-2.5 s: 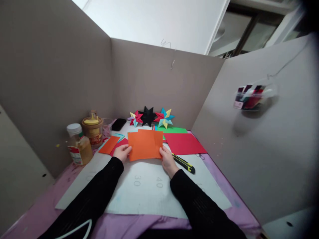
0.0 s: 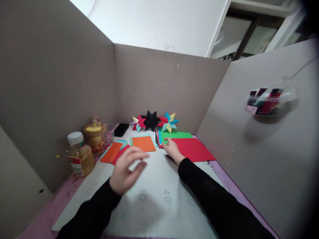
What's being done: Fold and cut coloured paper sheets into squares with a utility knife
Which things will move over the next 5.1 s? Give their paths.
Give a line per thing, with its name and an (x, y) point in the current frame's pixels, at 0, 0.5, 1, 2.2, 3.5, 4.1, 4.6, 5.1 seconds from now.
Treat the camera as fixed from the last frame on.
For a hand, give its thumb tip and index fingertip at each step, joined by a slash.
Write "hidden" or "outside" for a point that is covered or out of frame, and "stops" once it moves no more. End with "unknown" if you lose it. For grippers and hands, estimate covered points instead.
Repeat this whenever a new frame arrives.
red paper sheet: (192, 149) (191, 148) (191, 146) (196, 146) (162, 153) (162, 156) (164, 157) (167, 153)
right hand: (162, 143)/(163, 140) (168, 148)/(167, 149) (190, 150)/(188, 151) (180, 144)/(178, 145) (186, 144)/(186, 141) (186, 146)/(182, 146) (191, 144)/(178, 148) (184, 145)/(175, 150)

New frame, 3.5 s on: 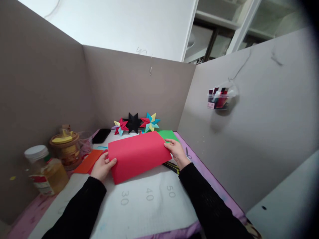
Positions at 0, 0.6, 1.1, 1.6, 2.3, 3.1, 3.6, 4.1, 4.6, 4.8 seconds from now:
red paper sheet: (140, 156) (145, 159) (150, 160) (153, 155) (151, 153) (132, 161) (118, 149) (121, 152) (109, 167) (112, 189)
left hand: (119, 159)/(115, 152) (116, 160)/(112, 151) (117, 162)/(115, 155) (118, 162)/(117, 156) (115, 162)/(115, 155) (110, 162)/(110, 158) (100, 159)/(102, 152) (106, 162)/(105, 154) (89, 153)/(105, 153) (109, 160)/(111, 158)
right hand: (164, 144)/(165, 140) (164, 145)/(161, 145) (167, 143)/(157, 149) (160, 145)/(154, 151) (169, 145)/(156, 145) (166, 146)/(166, 147) (177, 153)/(178, 144) (153, 166)/(149, 152) (141, 174)/(131, 174) (145, 187)/(138, 190)

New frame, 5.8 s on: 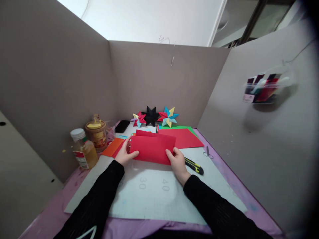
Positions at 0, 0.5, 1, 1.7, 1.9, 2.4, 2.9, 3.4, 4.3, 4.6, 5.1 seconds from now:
red paper sheet: (152, 148) (153, 149) (150, 155) (151, 155) (152, 156) (151, 156) (153, 162) (155, 161) (154, 159) (154, 159) (157, 162)
left hand: (137, 152)/(132, 137) (138, 148)/(136, 150) (136, 147)/(133, 143) (135, 147)/(132, 147) (136, 147)/(133, 148) (136, 147)/(132, 152) (137, 151)/(134, 141) (137, 151)/(137, 147) (136, 147)/(134, 145) (137, 147)/(134, 143) (137, 151)/(138, 145)
right hand: (168, 150)/(173, 156) (170, 151)/(172, 155) (168, 152)/(172, 157) (170, 152)/(171, 156) (170, 151)/(171, 155) (171, 151)/(174, 149) (169, 152)/(167, 149) (171, 151)/(170, 150) (175, 149)/(174, 155) (175, 149)/(176, 156) (176, 149)/(177, 155)

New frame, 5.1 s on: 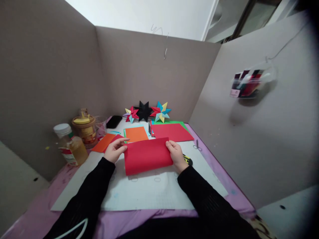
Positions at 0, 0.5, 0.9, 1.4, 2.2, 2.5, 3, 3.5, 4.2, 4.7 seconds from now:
red paper sheet: (148, 156) (149, 155) (148, 143) (143, 134) (143, 139) (143, 140) (145, 140) (149, 133) stops
left hand: (128, 146)/(129, 140) (130, 147)/(132, 146) (140, 132)/(142, 132) (137, 123)/(137, 123) (134, 130)/(134, 130) (134, 130)/(134, 129) (136, 132)/(137, 132) (128, 129)/(126, 126) stops
right hand: (167, 143)/(168, 149) (167, 142)/(169, 149) (163, 130)/(163, 137) (158, 120)/(159, 127) (154, 124)/(153, 128) (153, 125)/(152, 127) (155, 124)/(155, 128) (165, 120)/(165, 122) stops

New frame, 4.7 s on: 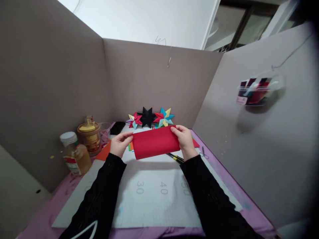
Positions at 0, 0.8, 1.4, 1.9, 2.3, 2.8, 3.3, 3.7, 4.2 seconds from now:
red paper sheet: (156, 142) (145, 166) (144, 168) (143, 170) (142, 171) (145, 171) (147, 170) (148, 169) (147, 171)
left hand: (133, 137)/(132, 133) (127, 154)/(125, 153) (127, 159)/(131, 156) (134, 166)/(140, 161) unknown
right hand: (172, 128)/(173, 130) (158, 154)/(161, 157) (158, 155)/(158, 152) (147, 163)/(148, 164) (139, 183)/(143, 174) (147, 218)/(145, 186) (126, 222)/(121, 192) (127, 222)/(123, 190) (165, 197)/(163, 181)

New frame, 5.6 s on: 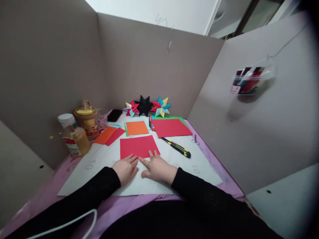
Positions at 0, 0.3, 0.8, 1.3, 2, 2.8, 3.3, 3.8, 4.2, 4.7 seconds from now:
left hand: (138, 167)/(140, 160) (134, 169)/(135, 162) (126, 173)/(122, 164) (132, 167)/(135, 158) (137, 170)/(140, 158) (135, 171)/(135, 160) (129, 171)/(123, 164) (144, 159)/(147, 144) (143, 153)/(144, 142) (143, 155)/(145, 146)
right hand: (140, 176)/(140, 156) (151, 166)/(151, 157) (157, 163)/(158, 154) (147, 169)/(145, 154) (140, 171)/(141, 157) (155, 165)/(155, 154) (159, 164)/(160, 153) (173, 146)/(171, 139) (175, 148)/(169, 143) (176, 148)/(169, 143)

